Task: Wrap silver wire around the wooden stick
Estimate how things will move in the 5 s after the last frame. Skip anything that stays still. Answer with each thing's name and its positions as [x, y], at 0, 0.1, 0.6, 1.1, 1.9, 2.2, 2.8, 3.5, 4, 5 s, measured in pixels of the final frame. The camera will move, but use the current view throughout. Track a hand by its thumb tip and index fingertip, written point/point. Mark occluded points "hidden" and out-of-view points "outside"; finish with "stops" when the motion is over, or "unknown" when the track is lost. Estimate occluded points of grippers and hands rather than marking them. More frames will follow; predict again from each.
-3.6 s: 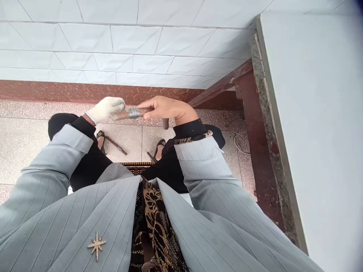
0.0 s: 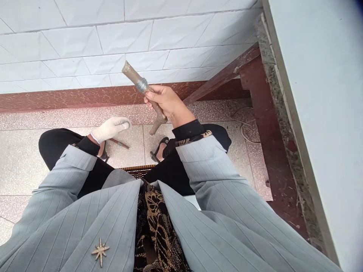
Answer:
wooden stick wrapped with silver wire: [147, 92] [147, 96] [140, 130] [146, 95] [139, 124] [151, 90] [141, 125] [145, 102] [142, 128] [143, 124]
right hand: [138, 94]/[139, 97] [138, 99]/[139, 101] [141, 135]/[136, 136] [138, 100]/[140, 101] [140, 130]/[132, 128] [142, 92]/[142, 92] [143, 129]/[140, 131] [141, 108]/[140, 106] [144, 134]/[137, 135] [145, 129]/[143, 130]

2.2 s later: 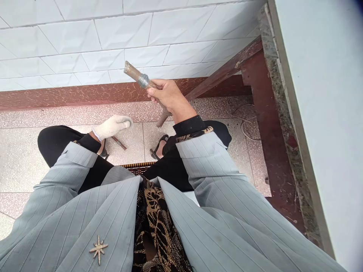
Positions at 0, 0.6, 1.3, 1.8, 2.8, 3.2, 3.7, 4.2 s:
wooden stick wrapped with silver wire: [151, 86] [141, 122] [144, 99] [141, 126] [143, 122] [143, 125] [146, 101] [144, 123]
small coil of silver wire: [128, 122] [121, 118] [129, 126] [122, 120] [125, 122] [122, 118] [129, 124] [124, 118]
left hand: [131, 124]/[130, 129] [122, 119]/[122, 124] [132, 127]/[128, 132] [125, 121]/[123, 126] [127, 122]/[123, 128] [125, 117]/[122, 124] [132, 126]/[129, 131] [125, 119]/[122, 125]
right hand: [141, 89]/[141, 89] [143, 127]/[140, 129] [141, 105]/[139, 103] [143, 131]/[137, 133] [145, 126]/[142, 127] [143, 131]/[138, 131] [144, 106]/[142, 104] [147, 127]/[144, 129]

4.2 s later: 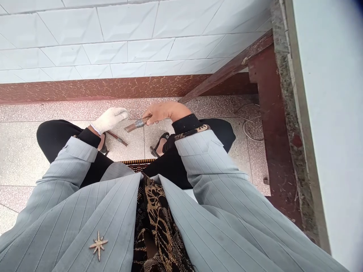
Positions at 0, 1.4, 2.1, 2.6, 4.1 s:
wooden stick wrapped with silver wire: [145, 119] [145, 120] [145, 95] [145, 118] [144, 120]
right hand: [148, 124]/[146, 126] [146, 127]/[142, 128] [142, 101]/[143, 102] [146, 123]/[146, 125] [144, 128]/[142, 128]

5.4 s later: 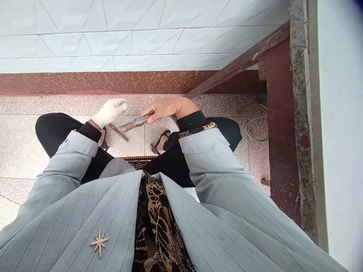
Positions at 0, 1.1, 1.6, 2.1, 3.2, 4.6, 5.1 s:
wooden stick wrapped with silver wire: [146, 118] [145, 117] [148, 110] [151, 89] [149, 89] [150, 101] [155, 92]
small coil of silver wire: [124, 106] [126, 110] [124, 108] [135, 117] [134, 117] [134, 119] [131, 109]
left hand: [125, 106]/[123, 112] [128, 111]/[126, 116] [129, 106]/[126, 112] [138, 118]/[134, 124] [137, 117]/[135, 122] [138, 121]/[134, 126] [135, 107]/[134, 115]
right hand: [146, 125]/[142, 125] [147, 123]/[142, 124] [147, 117]/[139, 115] [141, 97]/[142, 99] [141, 90]/[143, 95] [149, 106]/[148, 107] [148, 100]/[143, 98]

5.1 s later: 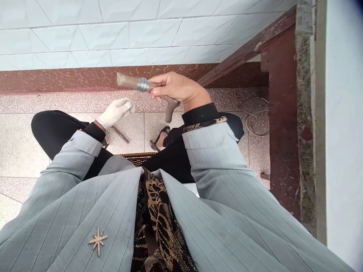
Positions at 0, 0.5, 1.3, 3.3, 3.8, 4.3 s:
wooden stick wrapped with silver wire: [153, 87] [150, 88] [147, 112] [154, 86] [149, 114] [158, 72]
left hand: [133, 103]/[133, 111] [135, 111]/[133, 117] [128, 110]/[127, 115] [137, 110]/[134, 117] [129, 106]/[128, 112] [135, 105]/[133, 114]
right hand: [147, 95]/[142, 93] [145, 94]/[144, 95] [146, 119]/[145, 119] [147, 93]/[149, 92] [150, 120]/[145, 121] [151, 74]/[156, 78]

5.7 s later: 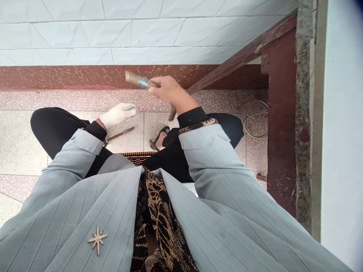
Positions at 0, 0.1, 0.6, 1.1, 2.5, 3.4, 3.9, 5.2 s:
wooden stick wrapped with silver wire: [150, 98] [149, 99] [149, 97] hidden [152, 89] [156, 85] [153, 92] [149, 100]
small coil of silver wire: [133, 110] [132, 108] [127, 106] [133, 109] [134, 112] [129, 102] [132, 107] [132, 109]
left hand: [136, 111]/[134, 117] [134, 111]/[132, 116] [131, 101]/[130, 107] [135, 111]/[132, 116] [137, 113]/[130, 118] [133, 102]/[131, 108] [135, 110]/[131, 116] [134, 111]/[130, 115]

